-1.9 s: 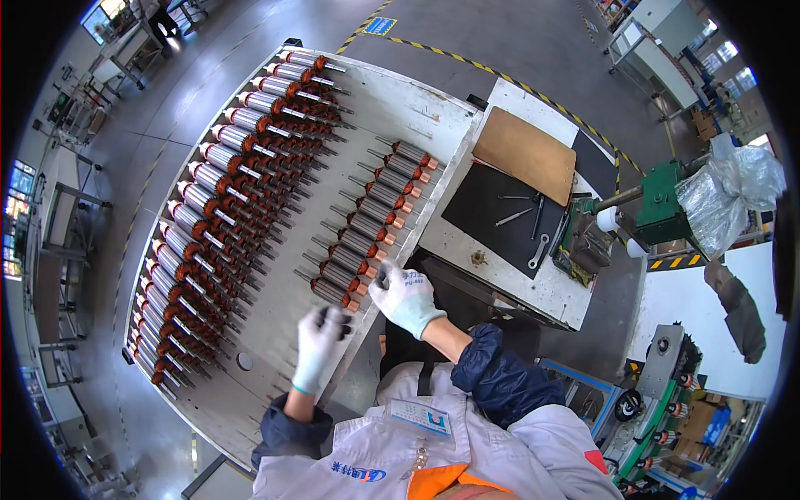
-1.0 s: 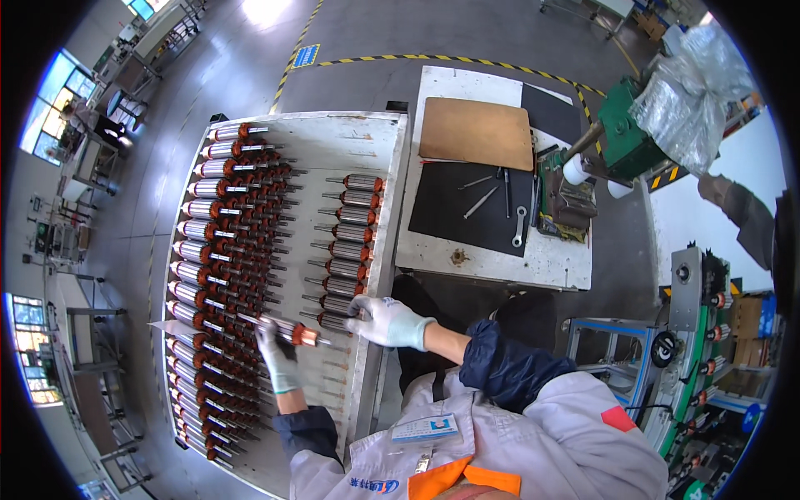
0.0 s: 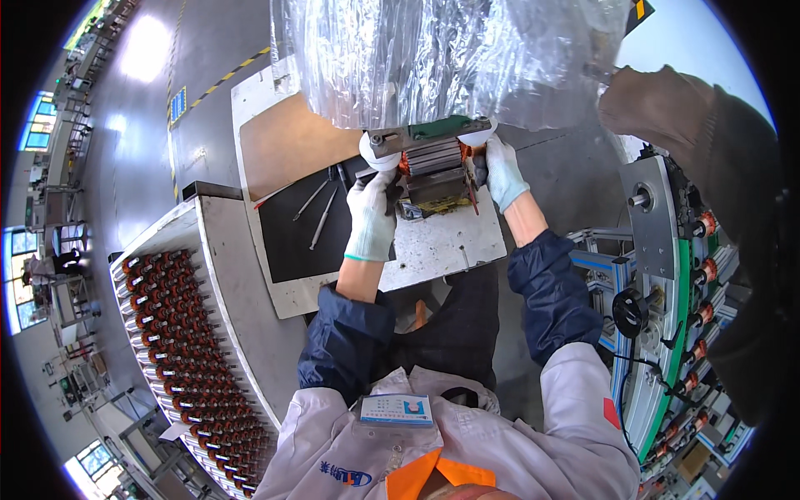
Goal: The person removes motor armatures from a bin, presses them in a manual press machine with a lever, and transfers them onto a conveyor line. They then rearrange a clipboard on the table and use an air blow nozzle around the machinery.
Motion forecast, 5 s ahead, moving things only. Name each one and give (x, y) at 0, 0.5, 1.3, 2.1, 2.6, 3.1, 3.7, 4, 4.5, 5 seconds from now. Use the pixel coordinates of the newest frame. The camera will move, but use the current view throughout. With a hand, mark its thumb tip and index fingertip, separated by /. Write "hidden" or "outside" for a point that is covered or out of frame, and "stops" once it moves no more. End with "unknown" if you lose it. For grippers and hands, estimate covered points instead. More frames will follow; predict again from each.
motor armature with copper windings: (435, 157) (430, 148) (423, 153) (421, 153) (422, 155) (426, 155) (430, 154) (426, 149) (446, 154) (431, 244)
cloth-wrapped press lever: (712, 156) (727, 131) (525, 213) (521, 216) (525, 225) (537, 231) (530, 229) (534, 234) (564, 262) (754, 259)
left hand: (384, 167)/(386, 165) (364, 160)/(373, 158) (361, 157)/(372, 156) (360, 154)/(372, 153) (359, 156)/(368, 153) (359, 155)/(371, 158) (365, 157)/(378, 160) (360, 155)/(373, 160) (384, 142)/(388, 138) (361, 210)/(384, 220)
right hand: (488, 128)/(474, 141) (669, 129)/(647, 101) (510, 245)/(556, 208) (506, 241)/(552, 204) (507, 243)/(555, 208) (512, 250)/(559, 214) (511, 241)/(555, 206) (511, 249)/(555, 213) (528, 270)/(594, 220) (529, 232)/(531, 215)

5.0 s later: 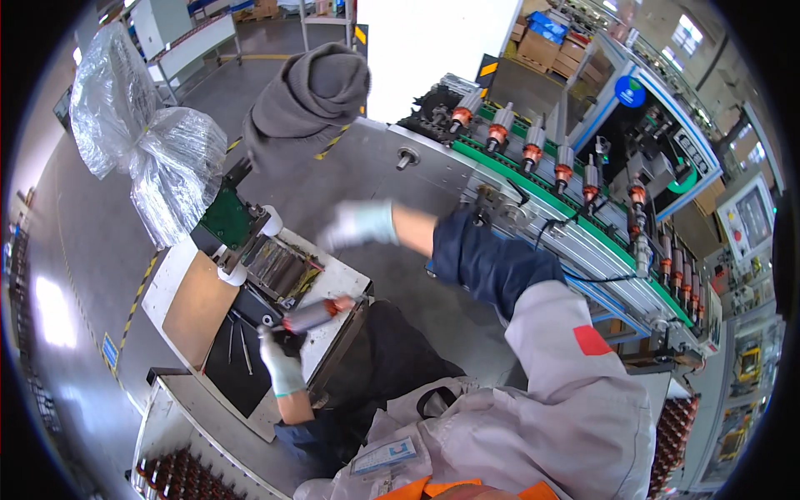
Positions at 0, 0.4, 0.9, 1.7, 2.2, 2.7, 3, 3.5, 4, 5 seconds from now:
motor armature with copper windings: (311, 315) (415, 302) (414, 114) hidden hidden hidden hidden hidden hidden hidden
brown clipboard: (198, 307) (198, 307) (198, 307) (198, 307) (198, 307) (191, 320) (187, 322) (147, 317) (131, 438) (165, 417)
silver metal tweezers: (245, 350) (245, 350) (245, 350) (245, 350) (232, 345) stops
left hand: (255, 328)/(273, 324) (325, 299)/(335, 301) (337, 317)/(348, 318) (286, 374)/(279, 375) (251, 354)/(247, 354) (220, 341)/(233, 341) (214, 340)/(219, 338) (164, 335)/(167, 334) outside (198, 438)/(204, 439)
right hand: (316, 245)/(320, 238) (361, 276)/(360, 258) (410, 85)/(427, 87) (407, 208)/(408, 192) (451, 332)/(455, 309) (442, 332)/(447, 311) (438, 331)/(443, 311) (402, 339)/(406, 328) (213, 372)/(208, 367) (220, 384)/(226, 378)

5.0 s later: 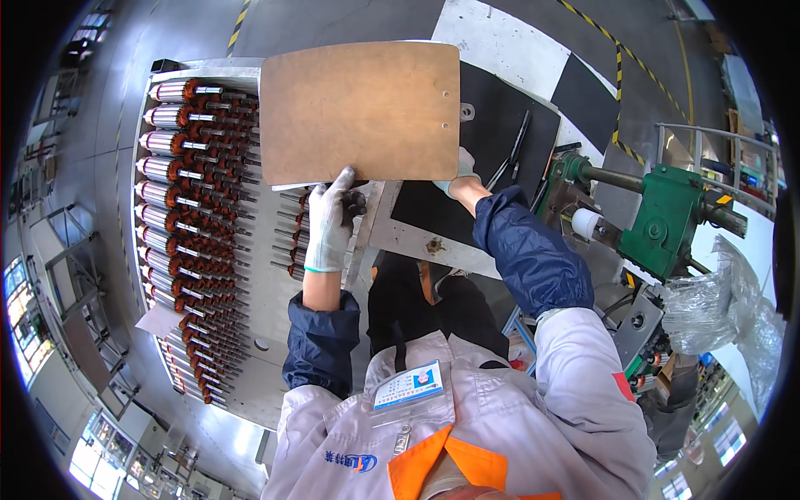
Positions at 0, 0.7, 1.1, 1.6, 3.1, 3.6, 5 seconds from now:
thin red pen-like tool: hidden (421, 189) (421, 212) (435, 226) hidden hidden hidden
left hand: (348, 168)/(349, 174) (413, 229)/(407, 218) (417, 215)/(411, 189) (422, 224)/(414, 216) (490, 318)/(487, 314) (496, 353)/(492, 349) (451, 411)/(442, 405)
right hand: (424, 154)/(430, 153) (433, 205)/(436, 194) (429, 228)/(432, 211) (436, 240)/(443, 228) (514, 396)/(513, 393) (507, 431)/(506, 421) (567, 469)/(568, 467)

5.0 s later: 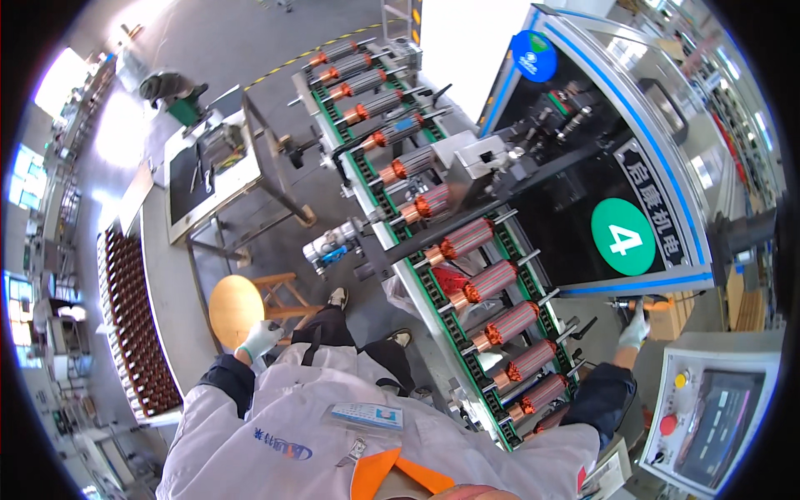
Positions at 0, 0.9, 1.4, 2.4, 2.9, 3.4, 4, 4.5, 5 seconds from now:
orange air blow gun: (655, 305) (323, 450) (401, 403) (398, 346) (403, 327) (393, 311) (413, 322) (400, 264) (408, 253)
left hand: (283, 329)/(280, 332) (256, 306)/(257, 309) (239, 320)/(240, 324) (241, 313)/(243, 317) (242, 318)/(245, 323) (246, 320)/(249, 324) (247, 324)/(251, 328) (248, 309)/(250, 307) (249, 307)/(250, 309)
right hand: (640, 302)/(642, 300) (329, 455)/(328, 426) (383, 416)/(396, 408) (383, 350)/(399, 355) (387, 327)/(399, 341) (379, 316)/(389, 328) (398, 323)/(403, 337) (389, 267)/(396, 282) (393, 253)/(403, 268)

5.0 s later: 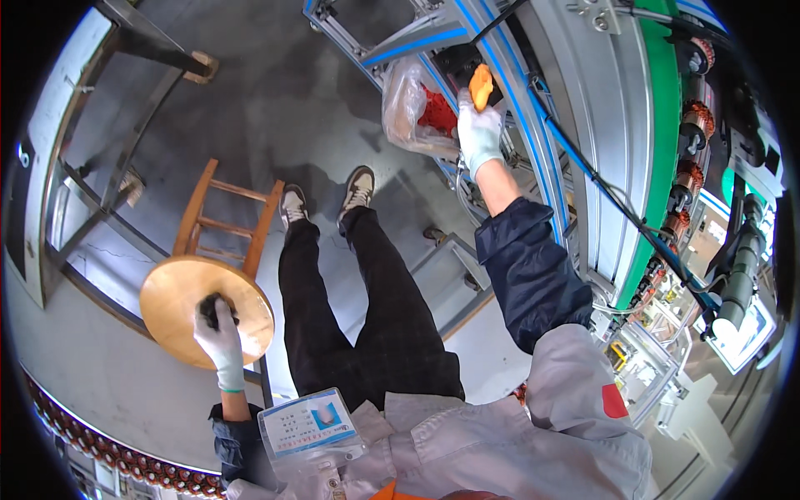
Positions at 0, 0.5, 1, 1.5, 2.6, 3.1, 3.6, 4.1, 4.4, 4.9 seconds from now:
orange air blow gun: (481, 86) (494, 81) (501, 79) (498, 69) (491, 77) (508, 159) (543, 140) (537, 146) (533, 166) (461, 142)
left hand: (217, 300)/(219, 298) (217, 299)/(220, 299) (217, 300)/(219, 298) (217, 298)/(221, 297) (212, 299)/(216, 299) (292, 140)/(290, 131) (447, 11)/(449, 13) (444, 5)/(452, 13) (435, 13)/(443, 18) (461, 149)/(462, 140)
right hand: (458, 89)/(463, 107) (474, 82)/(472, 99) (480, 68)/(476, 84) (479, 61)/(478, 72) (471, 70)/(472, 77) (488, 160)/(486, 167) (539, 141)/(520, 141) (539, 147)/(527, 144) (534, 173)/(520, 167) (469, 171)/(465, 164)

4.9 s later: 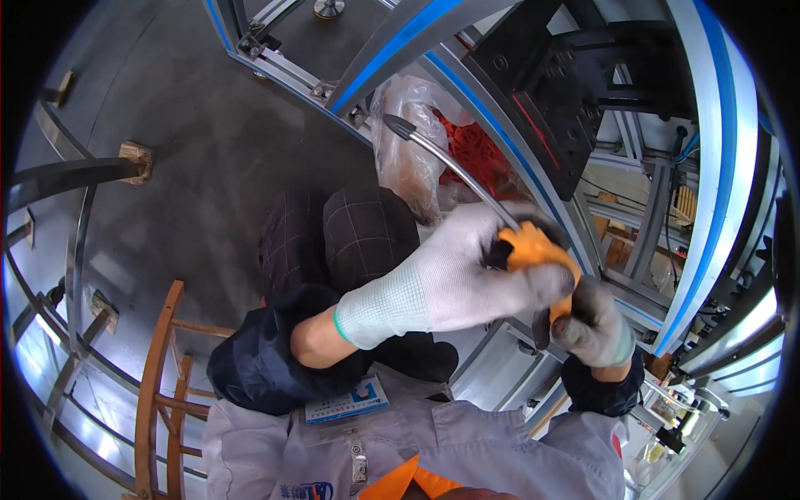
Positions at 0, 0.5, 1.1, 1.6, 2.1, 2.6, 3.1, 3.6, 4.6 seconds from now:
orange air blow gun: (542, 256) (479, 245) (439, 302) (464, 332) (464, 335) (469, 320) (491, 337) (531, 370) hidden
left hand: (557, 297)/(548, 260) (496, 263)/(506, 233) (449, 305)/(458, 287) (468, 327)/(475, 310) (462, 324)/(468, 304) (465, 305)/(469, 283) (498, 322)/(501, 306) (546, 361)/(552, 317) unknown
right hand: (565, 321)/(545, 288) (589, 50)/(590, 46) (606, 52)/(603, 50) (589, 167)/(582, 161) (567, 174)/(560, 179) (561, 176)/(553, 170) (574, 167)/(568, 179) (573, 172)/(569, 189) (709, 247)/(715, 84)

